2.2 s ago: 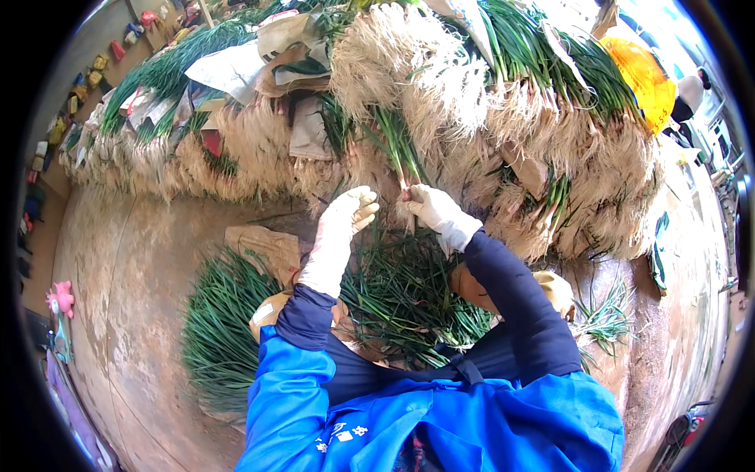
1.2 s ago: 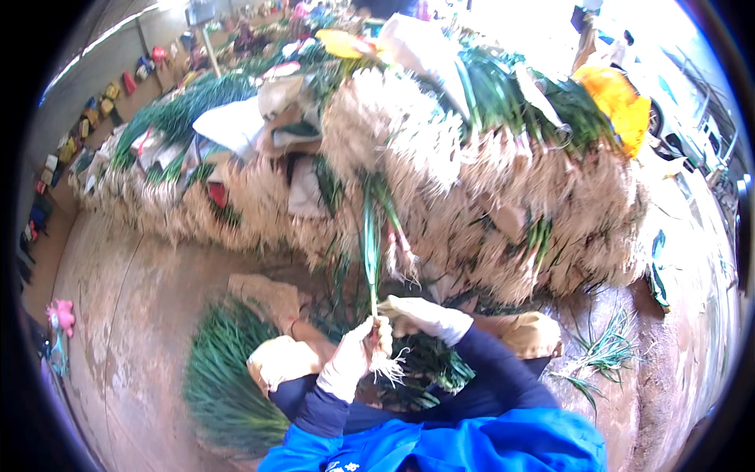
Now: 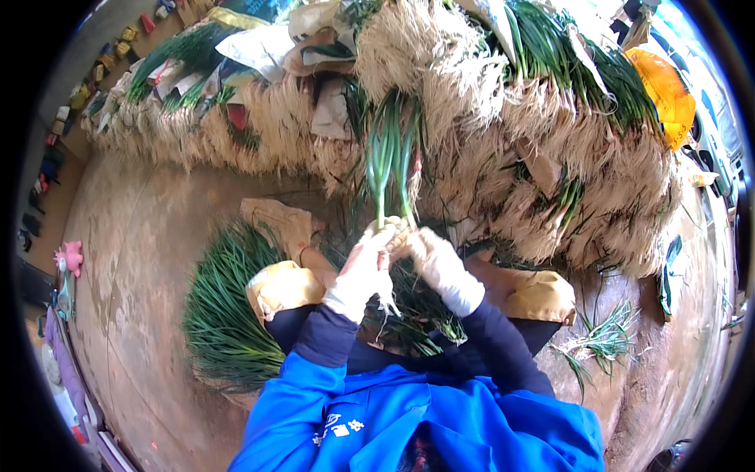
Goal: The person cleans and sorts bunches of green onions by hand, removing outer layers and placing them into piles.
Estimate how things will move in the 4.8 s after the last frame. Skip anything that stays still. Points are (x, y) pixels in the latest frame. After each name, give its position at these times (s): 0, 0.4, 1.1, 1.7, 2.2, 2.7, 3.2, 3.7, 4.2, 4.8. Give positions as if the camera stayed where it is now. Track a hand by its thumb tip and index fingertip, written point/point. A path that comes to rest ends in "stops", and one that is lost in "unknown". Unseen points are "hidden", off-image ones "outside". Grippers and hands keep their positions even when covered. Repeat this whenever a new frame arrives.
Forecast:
bunch of green onions: (382, 201) (389, 212) (395, 203) (373, 220) (340, 212) (357, 226) (252, 205) (278, 176) (344, 197) (354, 201)
left hand: (388, 226)/(393, 219) (398, 245)/(400, 241) (393, 247)/(403, 242) (383, 263)/(388, 263) (374, 231)/(380, 217) (389, 247)/(392, 239) (253, 279)/(245, 253) (296, 179)/(309, 162) (368, 204)/(372, 200) (370, 213)/(374, 215)
right hand: (411, 240)/(410, 237) (410, 200)/(404, 212) (419, 222)/(404, 228) (395, 257)/(403, 257) (414, 170)/(411, 179) (413, 241)/(408, 240) (409, 300)/(416, 305) (363, 143)/(374, 147) (372, 244)/(377, 238) (419, 181)/(412, 191)

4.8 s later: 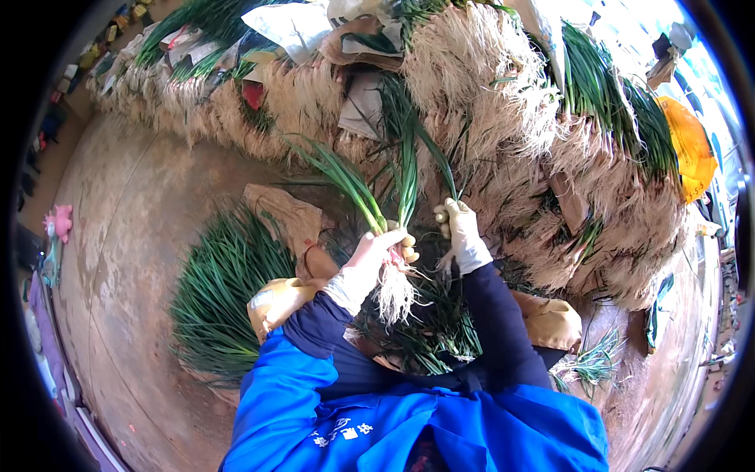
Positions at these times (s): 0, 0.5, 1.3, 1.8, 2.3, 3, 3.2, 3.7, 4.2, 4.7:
bunch of green onions: (383, 215) (399, 217) (390, 217) (378, 221) (401, 218) (393, 222) (387, 219) (298, 194) (319, 194) (315, 191)
thin green onion stalk: hidden (410, 186) (437, 191) (671, 279) hidden hidden hidden hidden hidden hidden
left hand: (400, 230)/(402, 231) (408, 235)/(427, 241) (405, 236)/(410, 238) (395, 233)/(407, 232) (423, 252)/(422, 261) (405, 246)/(418, 250) (403, 235)/(407, 248) (313, 201)/(324, 216) (329, 198)/(338, 208) (335, 197)/(341, 199)
right hand: (448, 200)/(438, 208) (420, 211)/(415, 218) (447, 225)/(451, 223) (655, 292)/(658, 283) (412, 228)/(429, 230) (411, 197)/(403, 206) (412, 197)/(391, 211) (408, 267)/(413, 255) (418, 124)/(417, 129) (410, 231)/(417, 226)

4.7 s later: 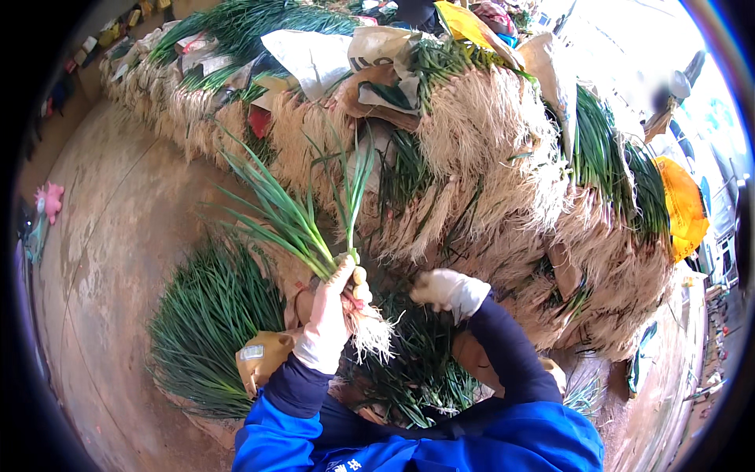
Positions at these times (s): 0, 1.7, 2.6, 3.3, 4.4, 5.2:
bunch of green onions: (327, 248) (370, 280) (373, 284) (356, 272) (366, 278) (350, 275)
left hand: (347, 257)/(353, 259) (385, 290)/(393, 293) (395, 307)/(401, 313) (378, 283)/(384, 275) (381, 299)/(393, 299) (376, 292)/(380, 293)
right hand: (412, 291)/(419, 285) (419, 263)/(413, 269) (414, 264)/(398, 266) (415, 247)/(411, 239) (375, 289)/(370, 298) (383, 264)/(389, 270)

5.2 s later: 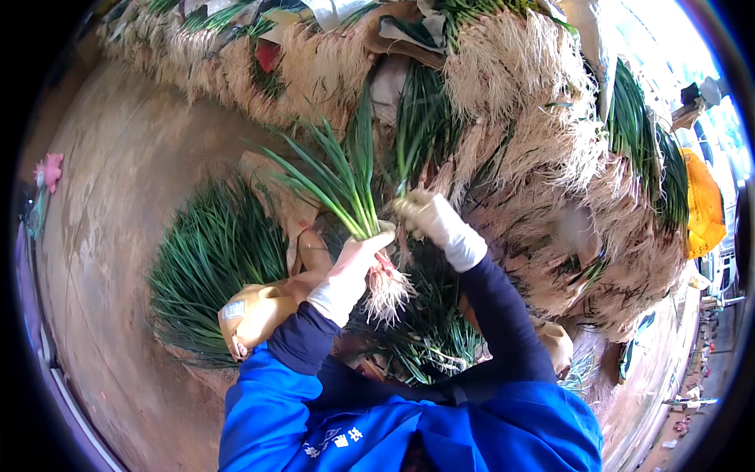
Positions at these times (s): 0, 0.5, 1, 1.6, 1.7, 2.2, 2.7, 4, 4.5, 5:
bunch of green onions: (360, 215) (372, 225) (356, 213) (387, 228) (383, 229) (379, 216) (322, 161) (372, 222) (375, 234) (384, 242)
small handful of green onions: hidden hidden (441, 157) (435, 193) (425, 193) (646, 279) hidden hidden hidden hidden
left hand: (388, 236)/(392, 237) (401, 240)/(404, 244) (383, 224)/(389, 217) (416, 249)/(424, 251) (416, 257)/(419, 261) (367, 233)/(381, 237) (331, 182)/(339, 174) (407, 243)/(415, 243) (395, 255)/(391, 260) (395, 258)/(400, 269)
right hand: (397, 205)/(402, 212) (419, 215)/(410, 219) (430, 170)/(436, 174) (419, 205)/(427, 205) (408, 208)/(425, 208) (616, 316)/(620, 302) (475, 222)/(465, 210) (473, 270)/(478, 272) (418, 229)/(417, 238) (466, 224)/(461, 235)

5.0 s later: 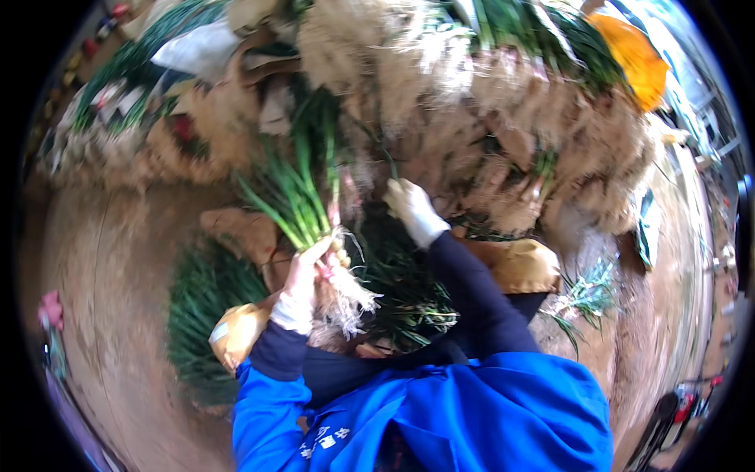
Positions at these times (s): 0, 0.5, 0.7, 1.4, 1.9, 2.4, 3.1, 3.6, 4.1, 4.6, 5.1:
bunch of green onions: (311, 230) (315, 224) (297, 233) (319, 228) (318, 223) (324, 224) (326, 223) (334, 222) (326, 215) (296, 217) (329, 214)
left hand: (326, 239)/(337, 247) (331, 236)/(340, 236) (323, 242)/(330, 234) (339, 236)/(344, 256) (332, 233)/(342, 240) (337, 235)/(350, 240) (344, 233)/(357, 235) (352, 226)/(362, 236) (340, 230)/(339, 240) (305, 230)/(317, 221) (352, 224)/(361, 228)
right hand: (392, 183)/(391, 195) (331, 206)/(331, 214) (362, 225)/(359, 233) (346, 201)/(353, 204) (342, 199)/(344, 204) (357, 185)/(348, 193) (360, 192)/(357, 196) (347, 193)/(349, 187) (366, 169)/(359, 182) (372, 205)/(376, 198) (361, 193)/(367, 198)

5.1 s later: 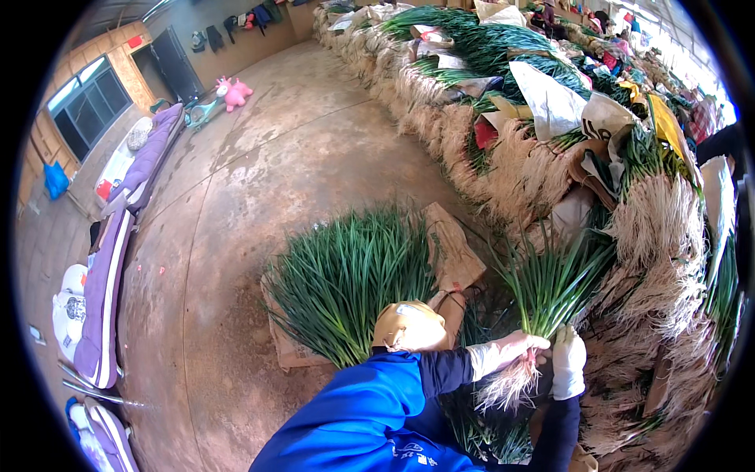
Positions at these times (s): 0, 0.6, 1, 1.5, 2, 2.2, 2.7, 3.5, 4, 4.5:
bunch of green onions: (538, 319) (534, 322) (535, 325) (543, 331) (531, 326) (534, 327) (515, 268) (510, 283) (550, 269) (527, 278)
slender green onion: hidden hidden hidden hidden hidden hidden (590, 302) (676, 423) hidden hidden
left hand: (548, 343)/(548, 351) (550, 339)/(548, 355) (545, 352)/(544, 361) (551, 350)/(550, 362) (536, 345)/(532, 357) (538, 342)/(532, 354) (520, 281)/(536, 290) (523, 299)/(527, 300) (552, 294)/(553, 299) (543, 296)/(546, 297)
right hand: (564, 328)/(562, 334) (559, 350)/(548, 353) (565, 330)/(563, 331) (576, 321)/(572, 332) (543, 338)/(545, 337) (546, 366)/(550, 368) (582, 301)/(581, 297) (645, 471)/(650, 465) (615, 388)/(620, 375) (589, 288)/(588, 301)

